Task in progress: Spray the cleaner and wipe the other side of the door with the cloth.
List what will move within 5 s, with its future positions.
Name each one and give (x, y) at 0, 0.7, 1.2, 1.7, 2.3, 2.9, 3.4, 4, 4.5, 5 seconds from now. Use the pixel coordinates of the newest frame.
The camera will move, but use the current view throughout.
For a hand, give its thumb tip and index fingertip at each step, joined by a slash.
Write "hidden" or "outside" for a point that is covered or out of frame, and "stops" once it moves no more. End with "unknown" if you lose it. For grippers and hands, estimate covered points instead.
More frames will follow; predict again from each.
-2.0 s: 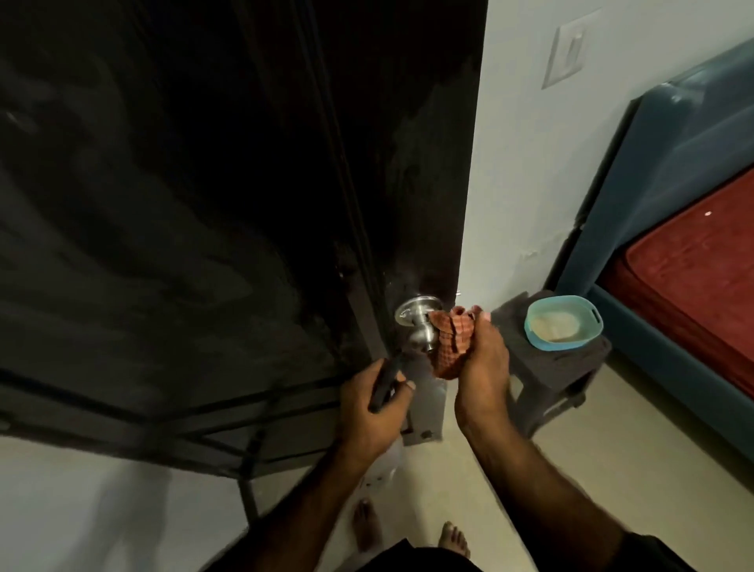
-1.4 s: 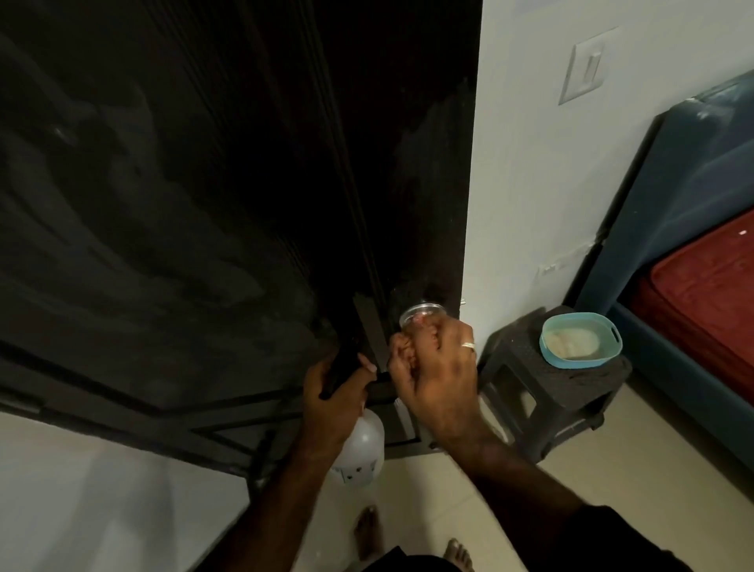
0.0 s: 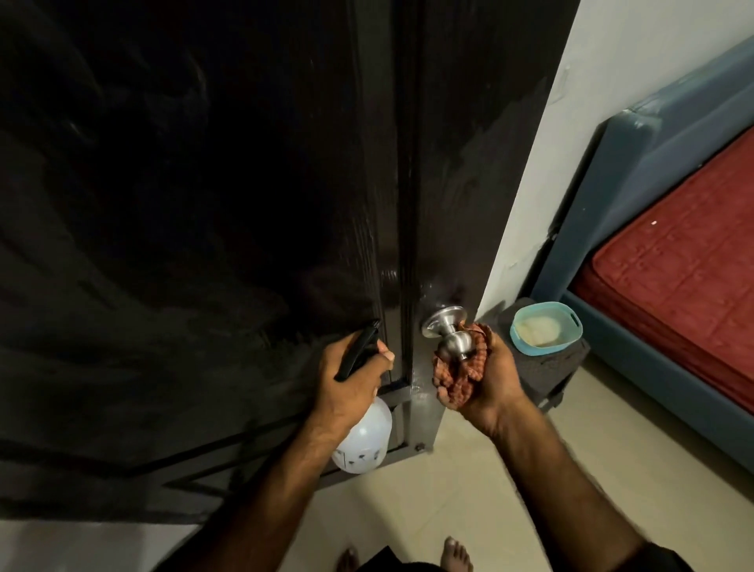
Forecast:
white spray bottle with black trigger: (362, 422) (383, 424) (387, 425) (378, 435) (389, 435) (395, 434) (379, 434) (381, 434) (391, 427) (385, 432)
red checkered cloth: (461, 372) (462, 360) (465, 377) (470, 384) (487, 346) (476, 351) (461, 346) (446, 367) (461, 331) (447, 327)
left hand: (383, 356)/(382, 361) (408, 354)/(406, 361) (411, 357)/(413, 364) (403, 365)/(402, 373) (410, 373)/(415, 373) (420, 368)/(423, 372) (404, 365)/(405, 367) (405, 362)/(408, 367) (415, 360)/(419, 363) (405, 365)/(410, 364)
right hand: (473, 329)/(438, 345) (445, 359)/(464, 346) (481, 338)/(440, 341) (467, 367)/(471, 347) (464, 352)/(480, 332) (451, 357)/(470, 336) (435, 349)/(463, 331) (475, 326)/(446, 330) (448, 316)/(453, 318) (436, 324)/(453, 315)

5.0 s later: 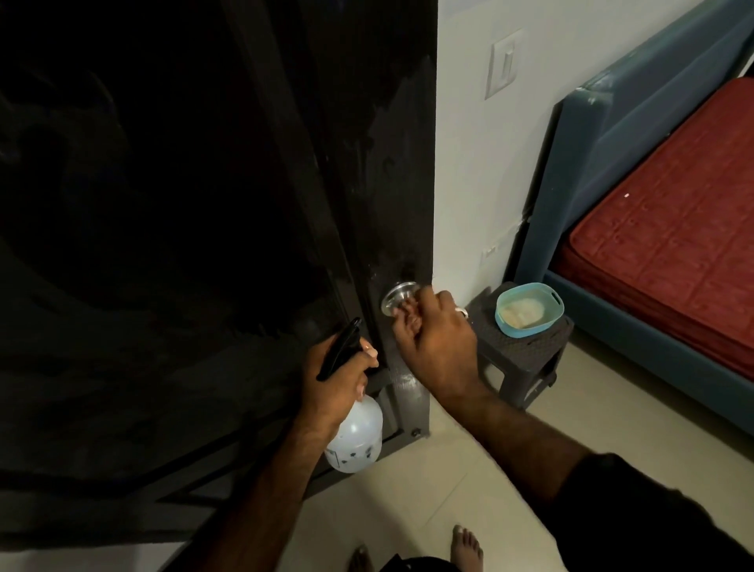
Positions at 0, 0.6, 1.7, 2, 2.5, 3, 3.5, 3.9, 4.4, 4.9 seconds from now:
white spray bottle with black trigger: (353, 422) (360, 417) (351, 411) (346, 430) (361, 457) (332, 434) (321, 437) (328, 431) (316, 431) (317, 437)
red checkered cloth: (411, 316) (418, 349) (453, 332) (459, 344) (455, 376) (408, 321) (426, 319) (415, 347) (408, 353) (407, 354)
left hand: (370, 356)/(374, 355) (380, 347)/(382, 355) (376, 342)/(370, 338) (394, 365)/(387, 360) (426, 404)/(408, 409) (371, 371)/(363, 361) (359, 370)/(352, 359) (368, 366)/(359, 355) (356, 367)/(349, 360) (357, 374)/(349, 366)
right hand: (400, 314)/(417, 304) (428, 308)/(395, 319) (444, 333)/(450, 310) (455, 348)/(456, 321) (487, 347)/(455, 345) (392, 332)/(412, 302) (423, 290)/(422, 294) (427, 309)/(395, 315) (417, 320)/(382, 326) (417, 322)/(384, 324)

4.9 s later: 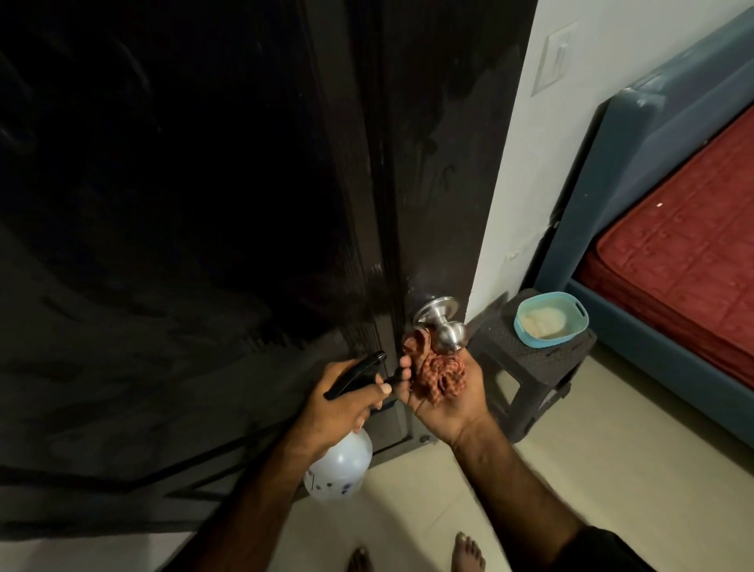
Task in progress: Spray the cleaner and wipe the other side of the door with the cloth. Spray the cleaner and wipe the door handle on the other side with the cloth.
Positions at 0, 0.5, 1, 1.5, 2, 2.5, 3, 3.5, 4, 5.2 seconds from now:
white spray bottle with black trigger: (339, 454) (352, 442) (370, 440) (383, 442) (383, 441) (372, 432) (372, 425) (369, 418) (378, 436) (379, 462)
red checkered cloth: (437, 369) (453, 368) (478, 346) (480, 369) (481, 356) (467, 367) (468, 348) (459, 322) (466, 345) (476, 337)
left hand: (383, 388)/(374, 378) (398, 376)/(388, 369) (422, 374)/(413, 365) (426, 376)/(426, 350) (422, 389)/(434, 343) (410, 386)/(426, 353) (412, 383)/(429, 354) (404, 375)/(421, 344) (418, 388)/(436, 343) (426, 409)/(435, 348)
right hand: (450, 335)/(414, 335) (467, 331)/(441, 328) (463, 351)/(472, 332) (463, 364)/(474, 353) (464, 364)/(477, 349) (458, 358)/(468, 359) (458, 352)/(468, 352) (456, 345)/(459, 332) (472, 308)/(447, 322) (470, 321)/(458, 330)

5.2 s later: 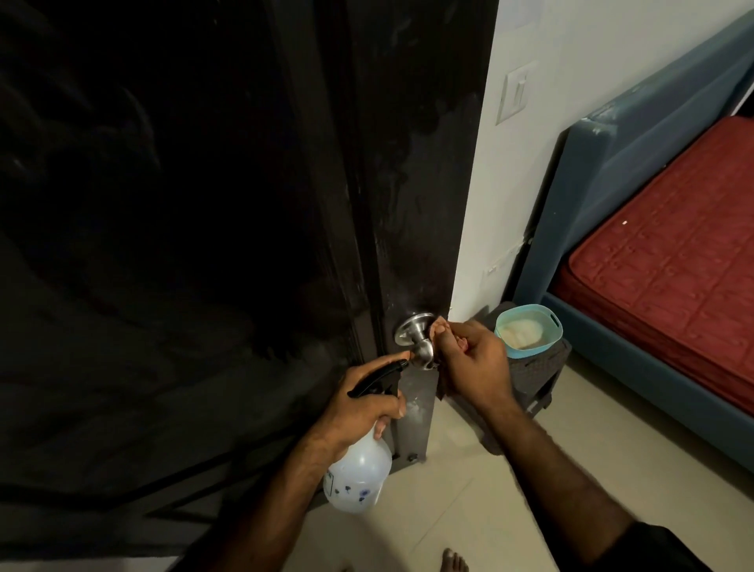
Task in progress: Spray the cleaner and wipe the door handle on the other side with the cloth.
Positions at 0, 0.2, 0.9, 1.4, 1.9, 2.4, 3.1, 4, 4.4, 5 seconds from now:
white spray bottle with black trigger: (357, 462) (359, 465) (326, 470) (329, 456) (328, 454) (332, 463) (320, 462) (314, 457) stops
red checkered cloth: (448, 342) (432, 337) (426, 369) (398, 340) (422, 333) (445, 385) (419, 310) (424, 335) (401, 315) (430, 353)
left hand: (401, 410)/(410, 354) (402, 411)/(409, 358) (362, 411)/(363, 360) (361, 398)/(362, 349) (356, 393)/(358, 348) (388, 403)/(381, 392) (368, 392)/(358, 382) (363, 391)/(357, 380) (354, 378)/(348, 367) (354, 380)/(347, 376)
right hand: (441, 327)/(431, 336) (420, 345)/(421, 325) (428, 328)/(401, 331) (399, 359)/(395, 323) (410, 329)/(417, 315) (459, 349)/(432, 355) (406, 330)/(431, 300) (400, 308)/(415, 329) (389, 319)/(418, 326) (417, 318)/(395, 335)

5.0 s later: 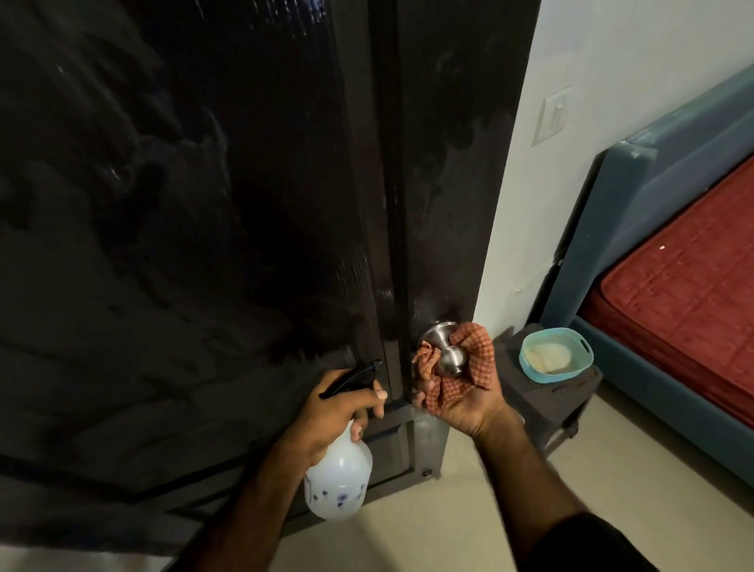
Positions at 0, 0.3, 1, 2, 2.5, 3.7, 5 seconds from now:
white spray bottle with black trigger: (338, 466) (351, 460) (305, 473) (296, 483) (296, 476) (291, 468) (275, 467)
red checkered cloth: (459, 373) (422, 328) (451, 357) (451, 363) (438, 361) (414, 356) (417, 346)
left hand: (382, 395)/(375, 390) (392, 388)/(383, 384) (347, 392)/(342, 390) (337, 399)/(331, 398) (334, 394)/(329, 391) (330, 386)/(327, 385) (313, 385)/(310, 390)
right hand: (447, 336)/(424, 352) (427, 347)/(442, 353) (425, 329)/(423, 338) (430, 325)/(449, 329) (418, 322)/(427, 336) (435, 311)/(401, 320) (422, 295)/(403, 310)

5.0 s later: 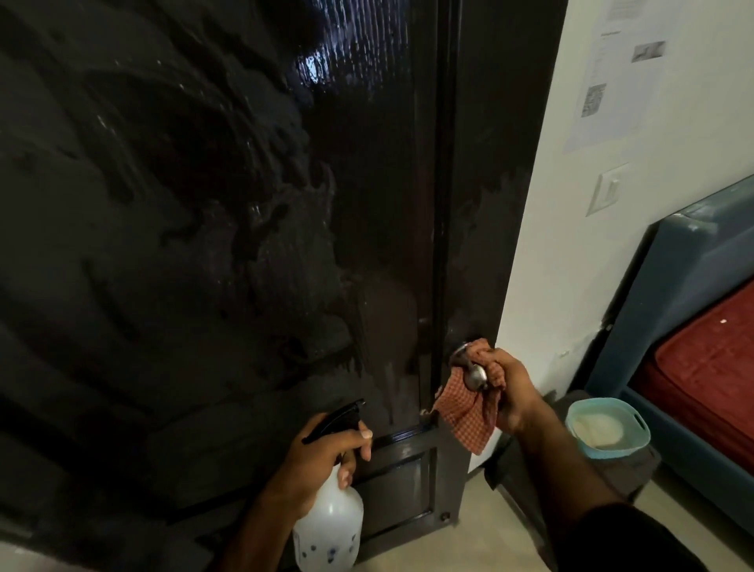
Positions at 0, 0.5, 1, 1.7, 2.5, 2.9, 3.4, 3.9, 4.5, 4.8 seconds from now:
white spray bottle with black trigger: (328, 515) (340, 500) (363, 494) (377, 483) (361, 492) (375, 490) (360, 500) (363, 495) (381, 491) (385, 483)
red checkered cloth: (469, 403) (479, 396) (467, 361) (486, 414) (449, 412) (520, 375) (497, 398) (471, 425) (505, 428) (498, 338)
left hand: (370, 434)/(364, 437) (379, 424)/(376, 428) (401, 420)/(399, 422) (415, 410)/(414, 412) (403, 415)/(402, 418) (415, 417)/(412, 418) (401, 421)/(398, 426) (407, 418)/(400, 422) (427, 419)/(422, 426) (431, 409)/(424, 410)
right hand: (477, 352)/(455, 365) (467, 355)/(468, 372) (459, 367)/(479, 370) (475, 363)/(485, 376) (494, 359)/(479, 368) (459, 408)/(457, 386) (469, 369)/(471, 364) (506, 377)/(478, 374) (500, 426)/(487, 387) (494, 338)/(511, 312)

